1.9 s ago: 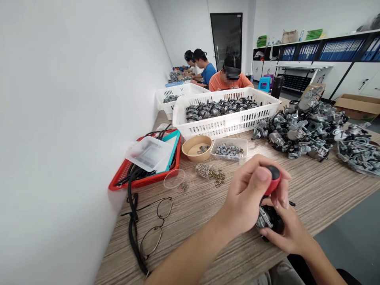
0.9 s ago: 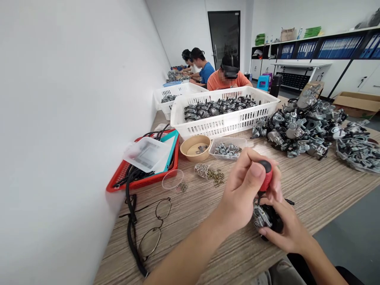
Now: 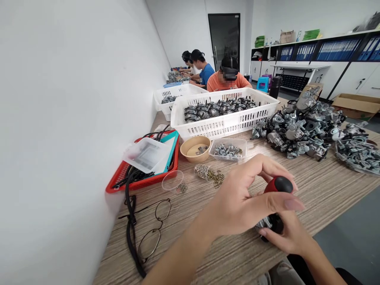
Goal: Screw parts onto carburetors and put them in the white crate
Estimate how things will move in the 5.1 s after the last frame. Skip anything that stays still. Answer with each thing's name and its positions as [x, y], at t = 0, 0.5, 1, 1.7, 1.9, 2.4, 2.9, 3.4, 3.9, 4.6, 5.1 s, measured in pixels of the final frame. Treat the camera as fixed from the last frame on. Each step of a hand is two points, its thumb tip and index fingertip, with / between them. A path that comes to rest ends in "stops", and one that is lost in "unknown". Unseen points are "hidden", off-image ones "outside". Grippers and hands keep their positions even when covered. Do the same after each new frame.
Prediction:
red and black screwdriver: [277, 190] [269, 177] [270, 181] [278, 180] [274, 173] [276, 190] [267, 181] [263, 182] [264, 180] [266, 178] [256, 176]
left hand: [310, 211]/[289, 186] [286, 180]/[277, 169] [283, 187]/[274, 173] [285, 186]/[296, 167] [282, 174]/[276, 158] [276, 192]/[291, 179] [271, 181]/[279, 174] [264, 187]/[276, 173] [274, 182]/[285, 171] [271, 180]/[278, 170] unknown

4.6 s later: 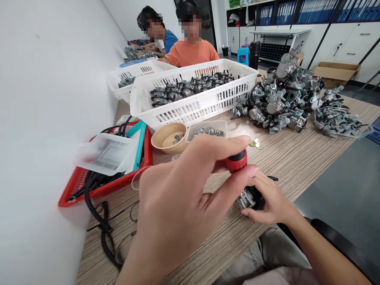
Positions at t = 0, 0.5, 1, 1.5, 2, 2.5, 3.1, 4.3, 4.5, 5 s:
red and black screwdriver: [237, 162] [224, 162] [211, 162] [214, 160] [229, 178] [226, 180] [207, 163] [240, 173] [258, 201] [277, 230]
black and silver carburetor: [250, 199] [257, 201] [249, 195] [249, 196] [253, 199] [250, 194] [251, 194] [251, 196] [254, 197] [260, 200]
right hand: [239, 212]/[238, 187] [240, 211]/[239, 187] [240, 211]/[240, 186] [240, 210]/[240, 187] [240, 209]/[239, 185] [241, 205]/[241, 185] [241, 205]/[241, 184] [241, 206]/[241, 186] [242, 206]/[239, 183] [246, 202]/[242, 177]

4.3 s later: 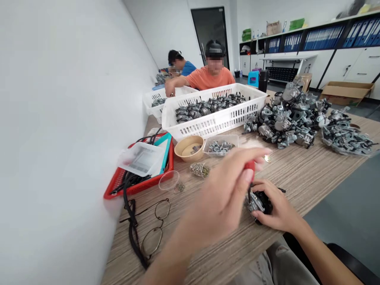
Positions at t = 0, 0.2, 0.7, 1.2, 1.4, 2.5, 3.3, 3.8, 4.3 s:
red and black screwdriver: [250, 172] [261, 189] [272, 203] [250, 197] [262, 197] [255, 195] hidden hidden [262, 194]
black and silver carburetor: [259, 203] [262, 204] [268, 207] [264, 202] [268, 205] [261, 207] [257, 200] [259, 199] [256, 206]
left hand: [254, 175]/[267, 159] [277, 192]/[266, 172] [262, 192]/[269, 192] [241, 191]/[259, 183] [243, 176]/[271, 186] [231, 182]/[261, 192] unknown
right hand: [250, 211]/[250, 193] [251, 211]/[249, 189] [254, 209]/[251, 184] [254, 205]/[250, 186] [254, 206]/[253, 179] [248, 216]/[245, 194] [244, 211]/[245, 193] [247, 207]/[245, 192] [245, 213]/[246, 197]

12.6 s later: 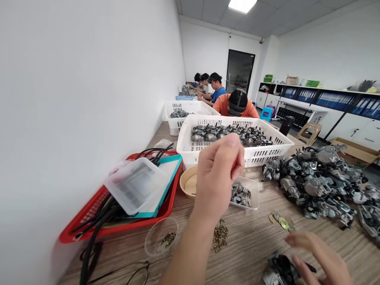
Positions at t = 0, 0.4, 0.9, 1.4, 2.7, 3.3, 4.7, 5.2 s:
red and black screwdriver: [234, 164] [231, 163] [227, 161] [224, 160] [227, 178] hidden [230, 188] [228, 199]
black and silver carburetor: [281, 271] [281, 271] [281, 271] [281, 271] [280, 277] [280, 278] [282, 284] [282, 284]
small silver metal lever: hidden hidden hidden [284, 243] outside outside outside outside
small brass screw: hidden hidden hidden hidden hidden hidden [235, 224] [260, 237]
left hand: [247, 131]/[244, 172] [229, 129]/[225, 162] [226, 123]/[218, 162] [230, 134]/[230, 166] [244, 148]/[236, 180] [244, 165]/[240, 186] [235, 165]/[235, 184] [226, 160]/[233, 209]
right hand: [287, 238]/[279, 232] [237, 201]/[235, 200] [242, 200]/[240, 202] [285, 242]/[278, 240] outside/[273, 278] outside/[272, 278] outside/[303, 280] [251, 250]/[251, 230]

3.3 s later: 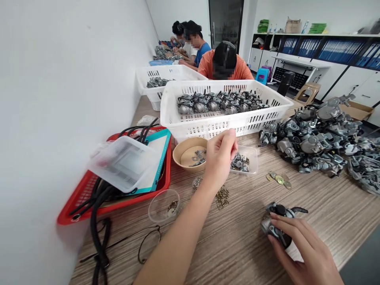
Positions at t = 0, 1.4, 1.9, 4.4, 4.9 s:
red and black screwdriver: hidden [225, 153] [219, 160] [263, 196] [271, 193]
small brass screw: hidden [233, 188] [265, 200] hidden hidden
left hand: [240, 126]/[237, 151] [229, 126]/[231, 148] [211, 108]/[228, 172] [262, 183]/[262, 214] [265, 184]/[282, 213]
right hand: [275, 235]/[270, 223] [298, 232]/[297, 222] [251, 206]/[250, 190] [267, 247]/[270, 217] [269, 246]/[271, 218]

